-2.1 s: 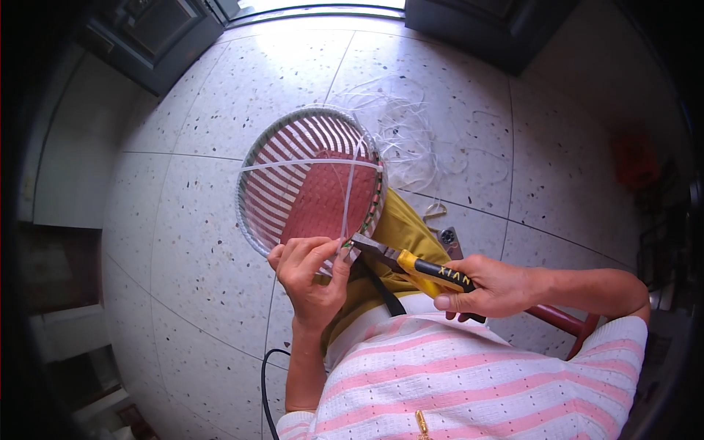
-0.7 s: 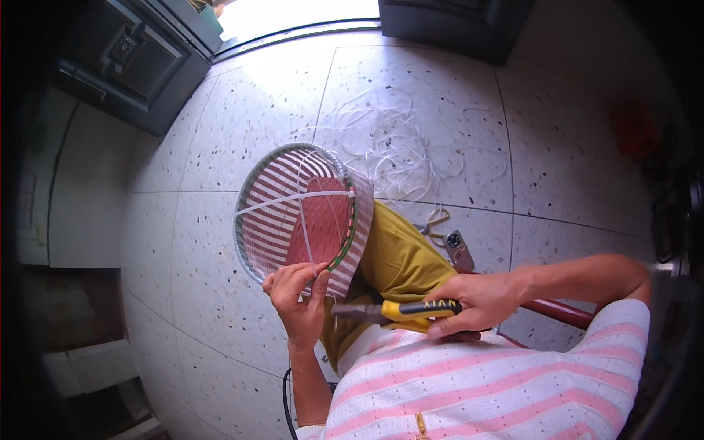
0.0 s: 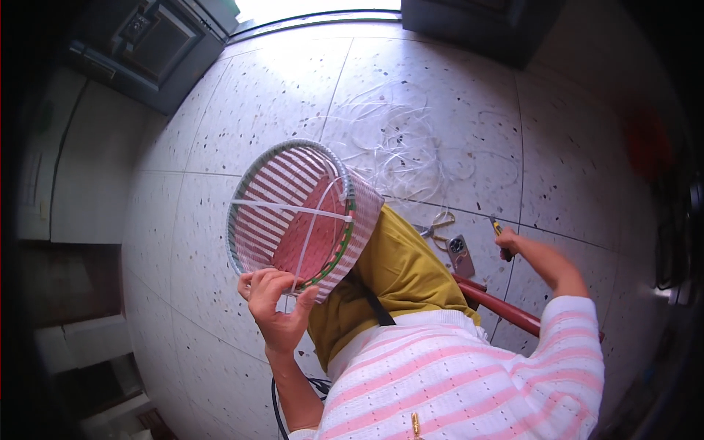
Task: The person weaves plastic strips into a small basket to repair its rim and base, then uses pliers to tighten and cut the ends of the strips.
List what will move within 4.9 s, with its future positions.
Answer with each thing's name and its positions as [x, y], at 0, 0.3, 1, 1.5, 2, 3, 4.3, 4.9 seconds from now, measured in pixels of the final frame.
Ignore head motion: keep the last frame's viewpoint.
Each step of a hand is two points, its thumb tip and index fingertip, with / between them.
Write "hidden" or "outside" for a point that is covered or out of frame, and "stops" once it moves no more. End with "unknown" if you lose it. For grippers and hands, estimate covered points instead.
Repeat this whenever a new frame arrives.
pink and white woven basket: [303, 220] [301, 214] [293, 230] [287, 233] [287, 228] [291, 230] [298, 217] [282, 215]
yellow and black pliers: [500, 234] [494, 243] [467, 261] stops
white plastic strip: [308, 236] [332, 223] [329, 238] [327, 241] [327, 239] [325, 245] [314, 239] [319, 227]
left hand: [319, 283]/[300, 281] [333, 273]/[316, 274] [330, 282]/[312, 287] [330, 285]/[314, 282] [329, 284]/[314, 283] [309, 298]/[292, 289] [322, 279]/[308, 273] [320, 272]/[312, 273]
right hand: [500, 242]/[501, 245] [485, 247]/[492, 246] [413, 204]/[407, 198] [342, 270]/[328, 258] [339, 274]/[333, 260] [334, 285]/[321, 284] [334, 258]/[327, 256] [403, 197]/[399, 185]

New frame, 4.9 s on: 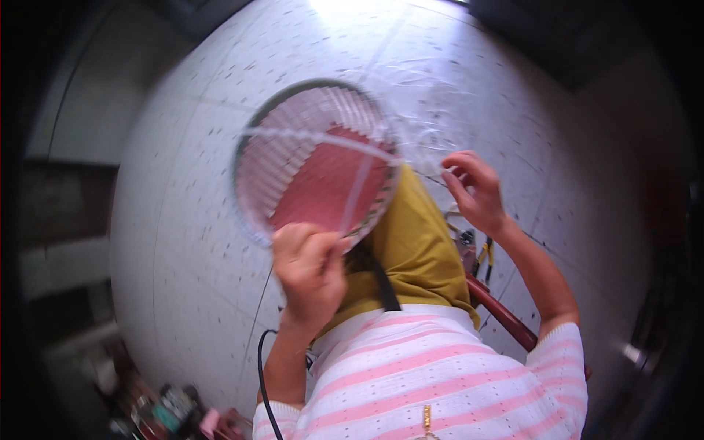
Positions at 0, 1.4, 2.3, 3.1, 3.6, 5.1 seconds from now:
pink and white woven basket: [318, 165] [355, 179] [318, 185] [336, 204] [338, 199] [342, 197]
small metal clip: hidden [315, 308] [313, 375] [369, 286] [408, 269] [390, 258]
white plastic strip: [357, 189] hidden hidden [374, 222] [385, 222] [394, 214]
left hand: [346, 239]/[338, 239] [317, 308]/[312, 307] [309, 378]/[310, 374] [371, 284]/[365, 275] [369, 270]/[366, 266] [375, 264]/[368, 258]
right hand: [446, 179]/[445, 166] [413, 222]/[395, 209] [368, 236]/[362, 213] [389, 287]/[385, 277] [425, 255]/[423, 255] [400, 260]/[404, 267]

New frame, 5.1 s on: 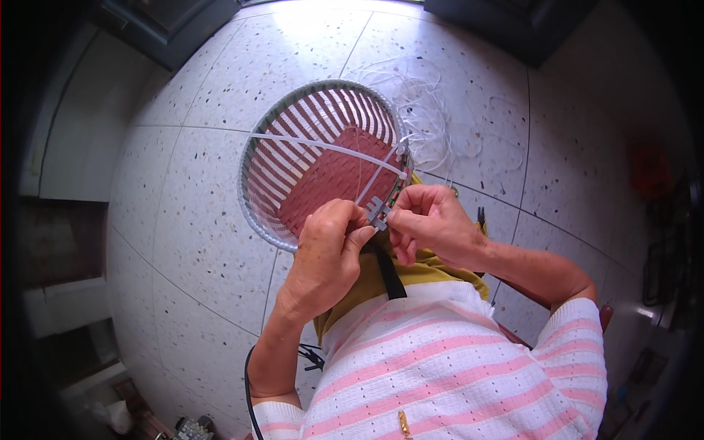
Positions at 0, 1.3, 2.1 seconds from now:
pink and white woven basket: [324, 167] [314, 177] [325, 170]
white plastic strip: [376, 176] [334, 175] [362, 198]
left hand: [366, 230]/[358, 224] [343, 246]/[330, 230] [338, 246]/[333, 237]
right hand: [390, 218]/[394, 226] [331, 155]/[307, 141] [335, 194]/[320, 193]

